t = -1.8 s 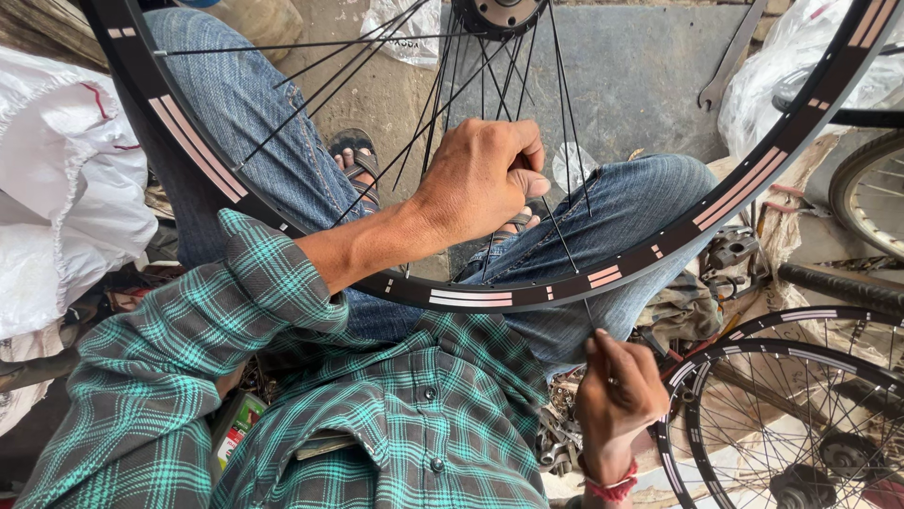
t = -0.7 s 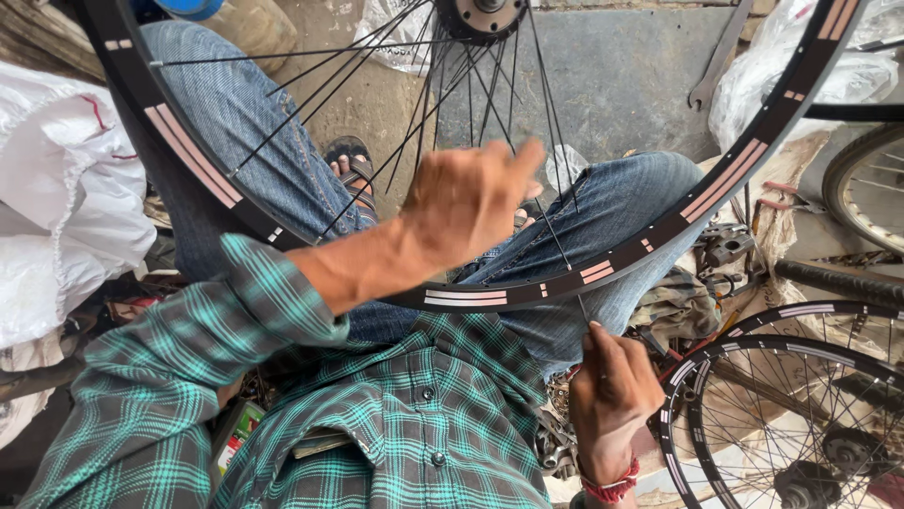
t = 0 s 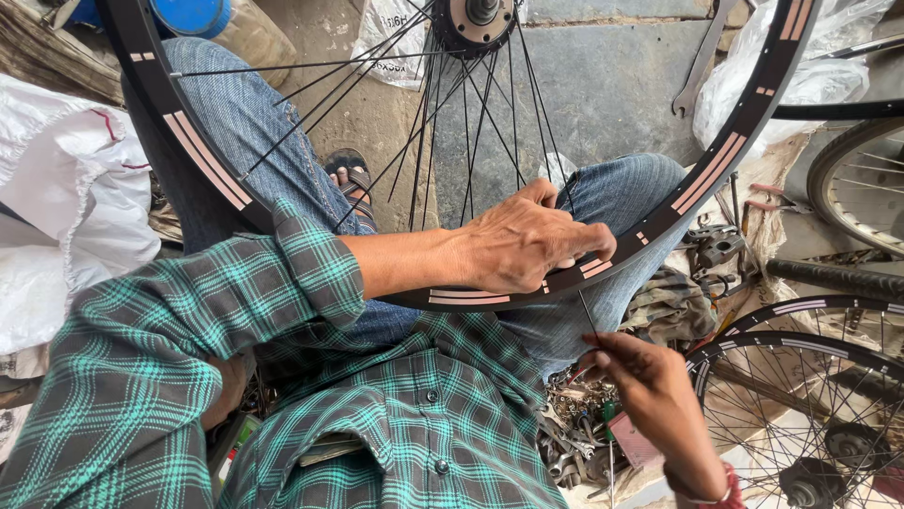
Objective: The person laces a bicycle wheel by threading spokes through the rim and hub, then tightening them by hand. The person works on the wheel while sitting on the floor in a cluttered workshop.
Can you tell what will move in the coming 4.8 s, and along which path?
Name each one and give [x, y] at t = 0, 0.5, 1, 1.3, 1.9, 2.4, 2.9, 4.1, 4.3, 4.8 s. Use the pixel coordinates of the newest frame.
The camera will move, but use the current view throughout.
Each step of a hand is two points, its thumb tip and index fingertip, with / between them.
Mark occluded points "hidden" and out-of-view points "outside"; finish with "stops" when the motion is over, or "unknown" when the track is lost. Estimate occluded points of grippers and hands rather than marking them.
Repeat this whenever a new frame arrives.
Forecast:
black bicycle wheel with pink stripes: [477, 17] [488, 13] [483, 13] [483, 13] [484, 19] [480, 19] outside outside [491, 2] outside
loose black spoke: [603, 375] [611, 373] [610, 366] [604, 369] [562, 223] [505, 21] [514, 12] [510, 10] [504, 9] [503, 16]
left hand: [559, 256]/[603, 253] [564, 263]/[609, 257] [565, 264]/[607, 257] [564, 263]/[607, 256] [564, 269]/[600, 266] [541, 277]/[596, 268] [551, 267]/[592, 265] [573, 277]/[599, 278] [576, 291]/[597, 273] [550, 273]/[602, 265]
right hand: [597, 355]/[585, 336] [601, 367]/[596, 363] [603, 363]/[598, 364] [603, 365]/[598, 363] [709, 285]/[720, 253] [480, 26]/[489, 0] [493, 17]/outside [498, 13]/outside [492, 14]/outside [511, 30]/outside

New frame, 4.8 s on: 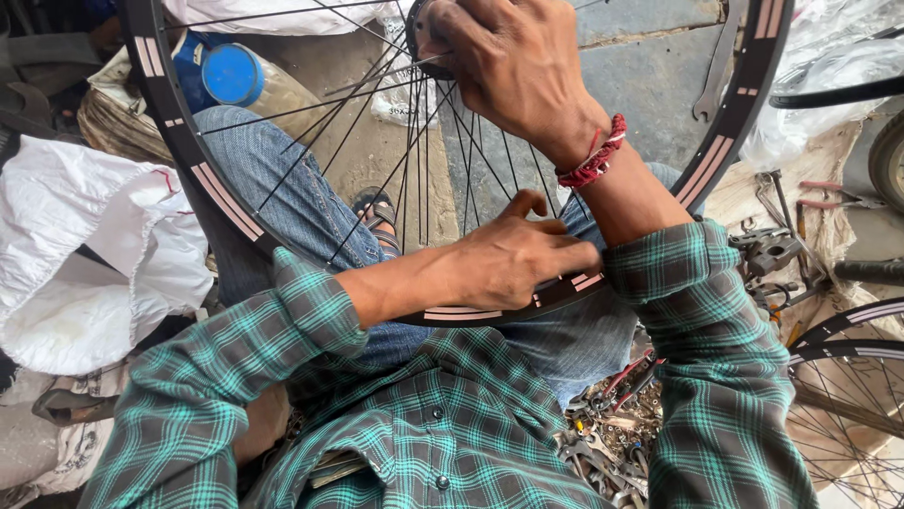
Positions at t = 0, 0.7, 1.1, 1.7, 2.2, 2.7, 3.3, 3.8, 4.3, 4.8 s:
left hand: [545, 279]/[594, 266] [564, 272]/[583, 248] [548, 269]/[578, 244] [556, 273]/[579, 245] [554, 277]/[581, 264] [556, 272]/[575, 258] [552, 278]/[570, 260] [543, 277]/[574, 273] [545, 280]/[569, 264] [539, 286]/[577, 264]
right hand: [476, 61]/[444, 22] [472, 57]/[443, 26] [465, 60]/[439, 23] [446, 56]/[439, 39] [456, 64]/[439, 24] [459, 64]/[435, 27] [464, 58]/[443, 35] [471, 62]/[442, 34] [469, 63]/[446, 36] [467, 71]/[444, 34]

